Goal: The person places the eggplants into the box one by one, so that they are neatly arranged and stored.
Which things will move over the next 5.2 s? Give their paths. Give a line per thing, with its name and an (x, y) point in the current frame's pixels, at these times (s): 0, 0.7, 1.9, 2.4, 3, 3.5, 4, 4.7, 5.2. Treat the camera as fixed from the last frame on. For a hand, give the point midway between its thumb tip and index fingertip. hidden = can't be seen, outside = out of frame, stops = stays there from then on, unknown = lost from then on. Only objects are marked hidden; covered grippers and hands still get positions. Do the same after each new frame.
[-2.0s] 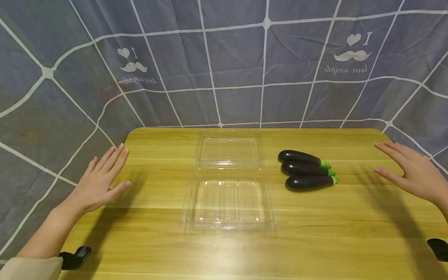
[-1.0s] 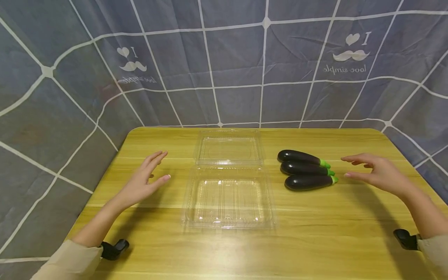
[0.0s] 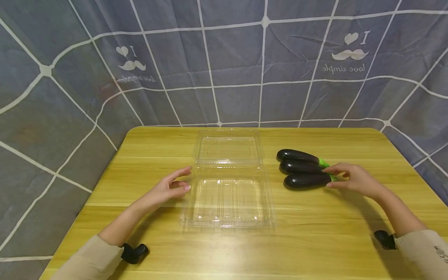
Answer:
dark purple eggplant with green stem: (309, 181) (308, 182) (302, 183) (300, 183) (302, 179) (302, 174) (298, 170) (279, 165) (260, 167)
right hand: (323, 179) (322, 181) (314, 185) (313, 185) (315, 182) (317, 176) (312, 172) (292, 166) (273, 167)

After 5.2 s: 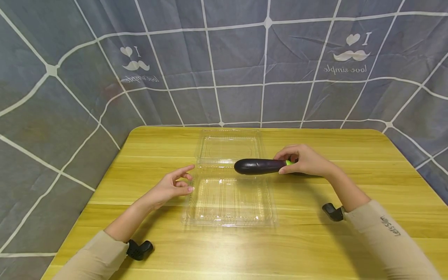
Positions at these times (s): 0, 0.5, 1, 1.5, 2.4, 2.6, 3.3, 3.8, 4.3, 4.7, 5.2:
dark purple eggplant with green stem: (262, 166) (247, 170) (237, 173) (228, 175) (225, 179) stops
right hand: (275, 167) (260, 170) (249, 173) (240, 175) (234, 180) (234, 181) (235, 183) (234, 182) (240, 172) (256, 165) (279, 160)

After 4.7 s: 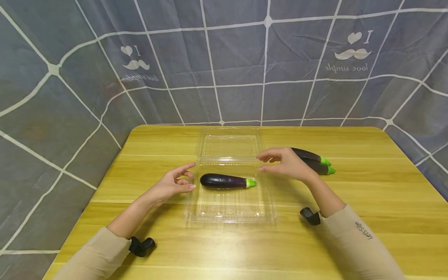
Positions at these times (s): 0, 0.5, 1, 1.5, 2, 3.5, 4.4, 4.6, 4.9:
dark purple eggplant with green stem: (313, 167) (313, 167) (313, 167) (313, 167) (313, 167) (313, 167) (302, 167) (301, 165) (299, 162)
right hand: (257, 164) (280, 159) (303, 158) (320, 160) (326, 163) (319, 170) (319, 171) (319, 169) (317, 166)

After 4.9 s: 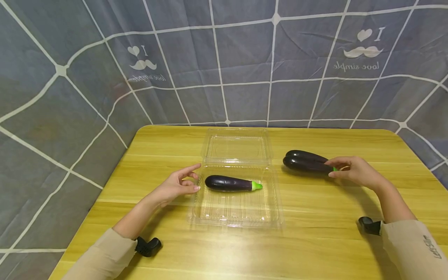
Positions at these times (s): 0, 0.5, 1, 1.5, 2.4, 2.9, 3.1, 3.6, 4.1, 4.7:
dark purple eggplant with green stem: (310, 166) (306, 161) (299, 158) (286, 159) (267, 168) (256, 173) (253, 174) (243, 179) (236, 184) (229, 190)
right hand: (326, 170) (323, 164) (316, 162) (304, 163) (288, 171) (277, 175) (274, 177) (262, 180) (253, 184) (247, 190)

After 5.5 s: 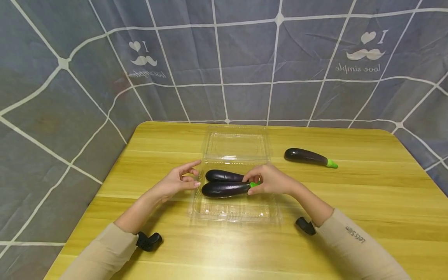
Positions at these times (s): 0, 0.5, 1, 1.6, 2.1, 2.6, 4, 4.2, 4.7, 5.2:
right hand: (243, 190) (243, 190) (244, 191) (245, 192) (244, 187) (252, 179) (293, 160) (301, 158) (317, 155) (321, 152)

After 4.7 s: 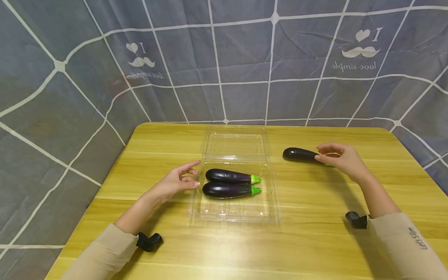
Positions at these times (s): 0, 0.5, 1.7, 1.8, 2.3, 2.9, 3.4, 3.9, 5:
dark purple eggplant with green stem: (307, 156) (307, 156) (307, 155) (307, 155) (306, 155) (306, 155) (305, 155) (302, 153) (292, 153)
right hand: (315, 153) (319, 151) (317, 155) (316, 155) (314, 155) (313, 156) (312, 157) (311, 156) (301, 157)

